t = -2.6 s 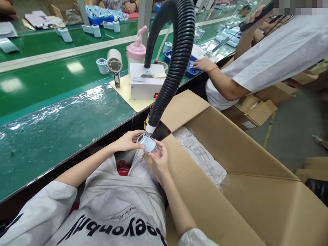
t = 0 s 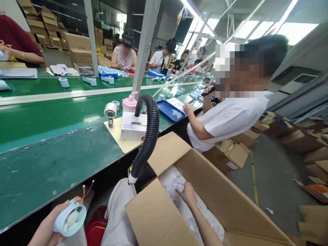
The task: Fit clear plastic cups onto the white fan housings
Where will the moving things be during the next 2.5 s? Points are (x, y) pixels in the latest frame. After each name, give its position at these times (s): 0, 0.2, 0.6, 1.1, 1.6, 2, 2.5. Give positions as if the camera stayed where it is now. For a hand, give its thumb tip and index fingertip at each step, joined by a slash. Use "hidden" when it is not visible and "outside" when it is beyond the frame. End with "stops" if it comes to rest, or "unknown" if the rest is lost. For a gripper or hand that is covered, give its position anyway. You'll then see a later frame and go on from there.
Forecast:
white fan housing with wires: hidden (67, 222) (67, 233) (72, 232) (74, 231) (72, 242) (72, 244)
clear plastic cup: hidden (192, 192) (113, 227) (92, 226) (90, 229) (91, 235) (90, 237)
right hand: (175, 182)/(181, 185) (192, 184)/(195, 188) (108, 245)/(105, 228) (79, 230)/(86, 238) outside/(75, 229) outside/(84, 225) outside/(89, 220)

